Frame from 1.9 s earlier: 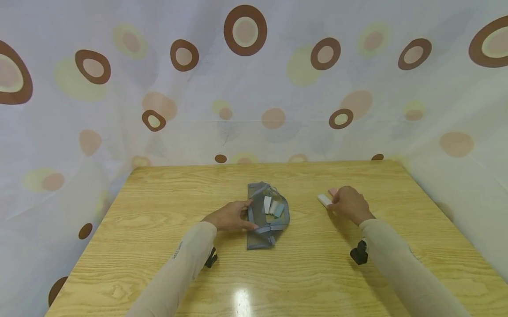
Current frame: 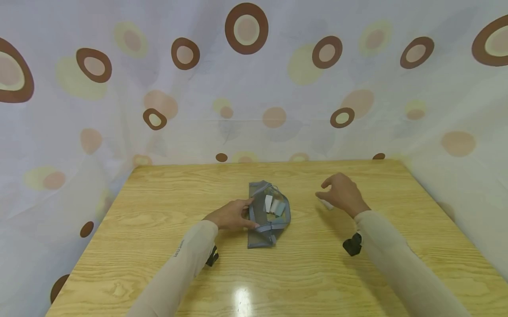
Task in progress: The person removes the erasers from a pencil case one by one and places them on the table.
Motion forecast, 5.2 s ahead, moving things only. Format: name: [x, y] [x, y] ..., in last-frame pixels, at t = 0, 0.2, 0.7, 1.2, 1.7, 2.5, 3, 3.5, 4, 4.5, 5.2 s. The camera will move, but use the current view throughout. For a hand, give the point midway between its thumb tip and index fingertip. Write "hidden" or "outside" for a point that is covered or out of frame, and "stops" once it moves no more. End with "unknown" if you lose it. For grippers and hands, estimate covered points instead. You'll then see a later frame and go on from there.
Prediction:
right hand: [321, 190] [316, 189] [302, 189] [293, 196] [287, 203] [284, 210] [285, 211] [285, 212] [285, 207] [284, 207] [291, 200]

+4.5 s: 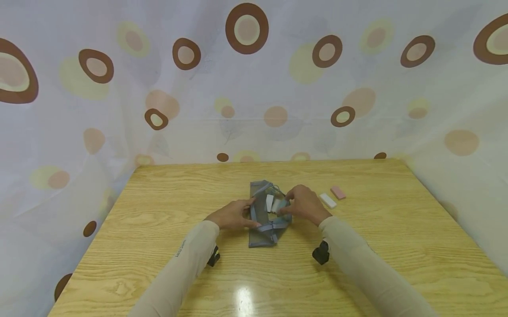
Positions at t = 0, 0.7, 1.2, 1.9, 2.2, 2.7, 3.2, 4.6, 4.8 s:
teal eraser: [283, 205] [287, 201] [299, 195] [319, 192] [327, 192] [337, 193] [344, 199] [345, 204] [345, 204]
right hand: [285, 206] [292, 199] [301, 195] [320, 191] [327, 191] [337, 194] [344, 200] [347, 204] [346, 204]

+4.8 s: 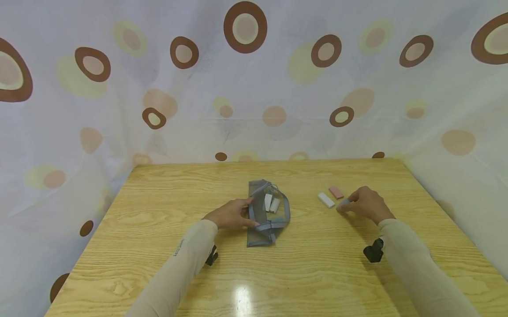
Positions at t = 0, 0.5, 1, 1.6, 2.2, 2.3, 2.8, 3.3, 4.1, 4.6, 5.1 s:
right hand: [344, 205] [344, 205] [345, 203] [333, 190] [312, 188] [310, 188] [296, 192] [286, 196] [283, 203] stops

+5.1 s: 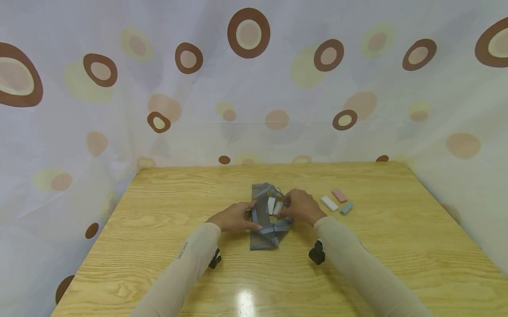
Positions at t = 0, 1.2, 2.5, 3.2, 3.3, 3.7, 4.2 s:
light grey eraser: [278, 208] [278, 208] [284, 205] [298, 192] [300, 191] [307, 191] [311, 195]
right hand: [285, 208] [285, 209] [289, 207] [302, 192] [304, 192] [311, 191] [316, 196]

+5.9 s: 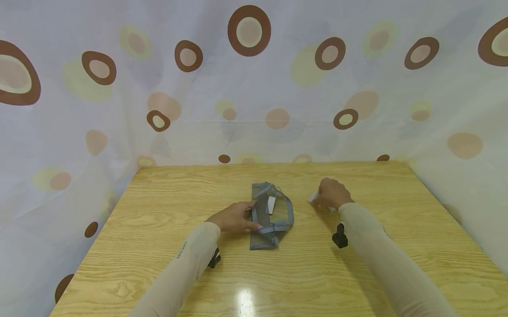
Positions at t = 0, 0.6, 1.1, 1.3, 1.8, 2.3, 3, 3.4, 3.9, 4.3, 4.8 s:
right hand: [321, 199] [321, 197] [307, 193] [301, 194] [287, 199] [283, 205] [280, 209] stops

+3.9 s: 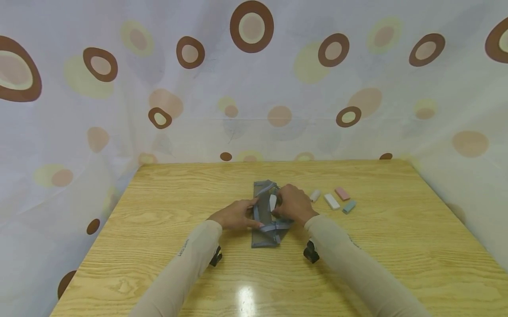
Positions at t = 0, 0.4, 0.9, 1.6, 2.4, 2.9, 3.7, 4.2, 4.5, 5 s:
white eraser: [273, 203] [273, 202] [273, 202] [275, 202] [289, 198] [303, 195] [316, 204] [317, 207] stops
right hand: [281, 209] [281, 209] [281, 208] [283, 206] [295, 201] [309, 196] [321, 210] [327, 212] stops

